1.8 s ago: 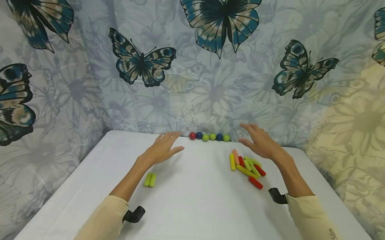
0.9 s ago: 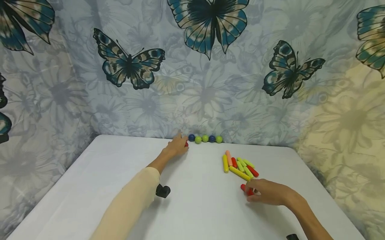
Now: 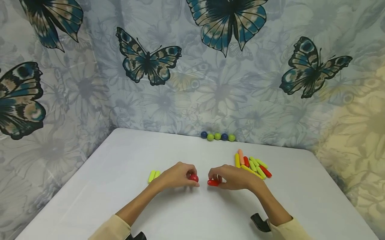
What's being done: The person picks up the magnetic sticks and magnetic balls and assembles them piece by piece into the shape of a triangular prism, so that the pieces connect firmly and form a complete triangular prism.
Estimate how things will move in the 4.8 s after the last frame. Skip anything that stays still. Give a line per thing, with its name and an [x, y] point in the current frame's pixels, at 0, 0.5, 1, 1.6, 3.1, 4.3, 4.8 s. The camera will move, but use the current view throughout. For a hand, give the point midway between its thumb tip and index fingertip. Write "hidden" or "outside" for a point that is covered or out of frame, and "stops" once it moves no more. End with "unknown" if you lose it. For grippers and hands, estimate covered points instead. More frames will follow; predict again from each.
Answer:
short red magnetic stick: [213, 183] [205, 186] [207, 187] [207, 187] [209, 184] [208, 188] [208, 188]
green magnetic ball: [232, 138] [232, 138] [232, 138] [231, 137] [219, 187] stops
left hand: [203, 183] [207, 188] [207, 190] [206, 190] [208, 186] [207, 190] [207, 190]
right hand: [219, 187] [213, 188] [212, 182] [235, 137] [222, 192] [258, 169] [266, 176]

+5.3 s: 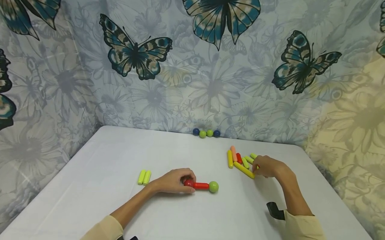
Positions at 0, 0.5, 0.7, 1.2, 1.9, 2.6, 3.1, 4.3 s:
short lime magnetic stick: [250, 165] [246, 162] [229, 158] [213, 174] [212, 177] [212, 177] [212, 177] [213, 173]
dark blue magnetic ball: [217, 133] [217, 133] [217, 133] [217, 133] [217, 133] [214, 144] [210, 165] [213, 158]
right hand: [260, 174] [250, 160] [235, 159] [216, 174] [221, 141] [216, 149] [213, 170] [217, 157]

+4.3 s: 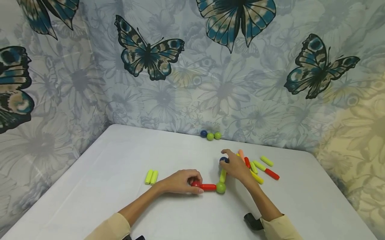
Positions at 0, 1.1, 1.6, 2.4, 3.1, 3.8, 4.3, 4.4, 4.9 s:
short lime magnetic stick: [223, 176] [220, 179] [222, 179] [222, 180] [220, 177] [215, 179] stops
dark blue magnetic ball: [224, 161] [218, 167] [207, 168] stops
short lime magnetic stick: [154, 177] [154, 177] [154, 177] [163, 183] [183, 180] [203, 176] stops
left hand: [207, 190] [207, 189] [182, 171] [172, 179] [204, 179] [207, 179] [200, 190] stops
right hand: [226, 160] [219, 170] [224, 191] [224, 192] [221, 184] [216, 187] [220, 187] [222, 182] [251, 163]

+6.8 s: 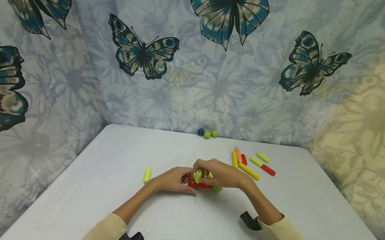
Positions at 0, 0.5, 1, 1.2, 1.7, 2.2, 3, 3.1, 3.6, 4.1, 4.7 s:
short lime magnetic stick: [256, 161] [256, 161] [254, 160] [254, 160] [254, 154] [220, 179] stops
green magnetic ball: [215, 133] [215, 133] [215, 133] [215, 133] [215, 133] [215, 133] [215, 133] [215, 133] [214, 134] [219, 144] [223, 171]
right hand: [202, 178] [208, 170] [260, 160] [262, 163] [258, 157] [225, 182] [223, 186] [225, 185] [220, 135] [221, 147] [225, 176]

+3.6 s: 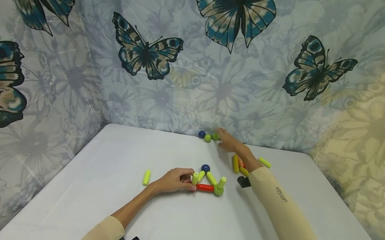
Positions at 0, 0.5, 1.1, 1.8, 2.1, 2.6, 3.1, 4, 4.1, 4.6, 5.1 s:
green magnetic ball: [215, 137] [221, 147] [226, 175] stops
green magnetic ball: [208, 138] [208, 138] [208, 138] [208, 138] [208, 138] [208, 141] [200, 149] [195, 167] stops
left hand: [200, 186] [200, 187] [198, 186] [200, 185] [200, 157] [214, 141] [210, 152] [204, 170] [203, 174] [201, 186] [202, 184]
right hand: [221, 138] [223, 150] [227, 181] [224, 193] [224, 192] [225, 192] [223, 191] [223, 191] [223, 191] [227, 191] [263, 160]

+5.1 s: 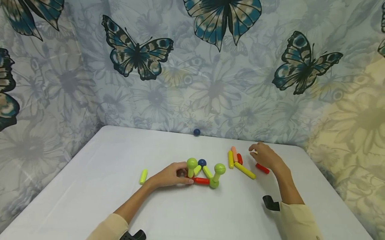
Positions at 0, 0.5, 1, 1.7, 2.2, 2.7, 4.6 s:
short lime magnetic stick: [259, 158] [260, 159] [232, 145] [205, 165] stops
long yellow magnetic stick: [244, 171] [244, 171] [244, 171] hidden hidden [241, 168] [201, 172]
right hand: [256, 155] [264, 162] [242, 153] [211, 170] [211, 166] [252, 174] [214, 184]

